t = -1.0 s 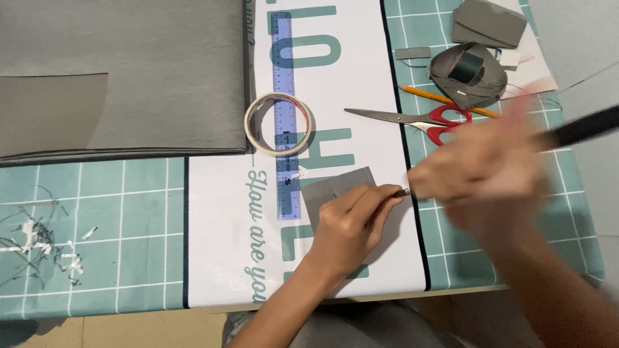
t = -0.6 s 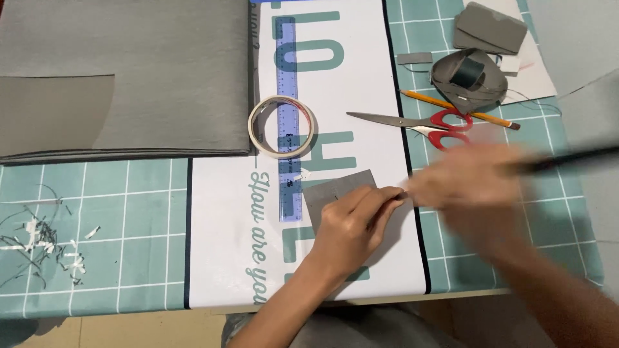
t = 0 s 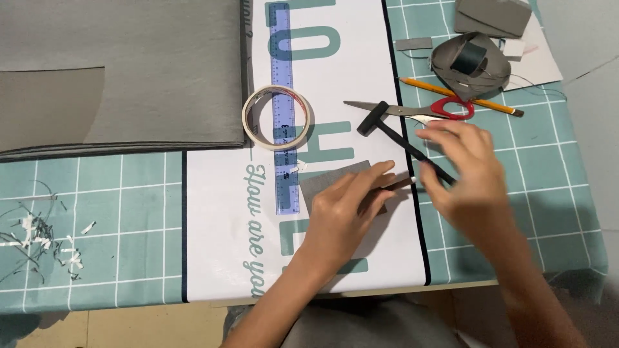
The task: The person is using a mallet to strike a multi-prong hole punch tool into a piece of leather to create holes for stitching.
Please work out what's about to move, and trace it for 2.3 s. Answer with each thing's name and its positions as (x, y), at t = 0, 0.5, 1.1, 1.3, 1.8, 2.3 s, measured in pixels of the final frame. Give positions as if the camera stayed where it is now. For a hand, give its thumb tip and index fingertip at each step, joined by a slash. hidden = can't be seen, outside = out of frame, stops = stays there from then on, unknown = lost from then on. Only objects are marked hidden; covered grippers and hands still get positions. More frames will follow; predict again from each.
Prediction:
metal multi-prong hole punch: (399, 184) (407, 180) (417, 108) (390, 84) (332, 77) (332, 77)
left hand: (390, 193)/(390, 168) (373, 218)/(374, 201) (345, 225)/(342, 205) (347, 231)/(334, 204) (388, 238)/(369, 189) (391, 225)/(371, 174)
right hand: (417, 172)/(416, 140) (388, 191)/(392, 183) (420, 117)/(438, 143) (390, 100)/(396, 109) (358, 70)/(361, 62) (490, 69)/(496, 65)

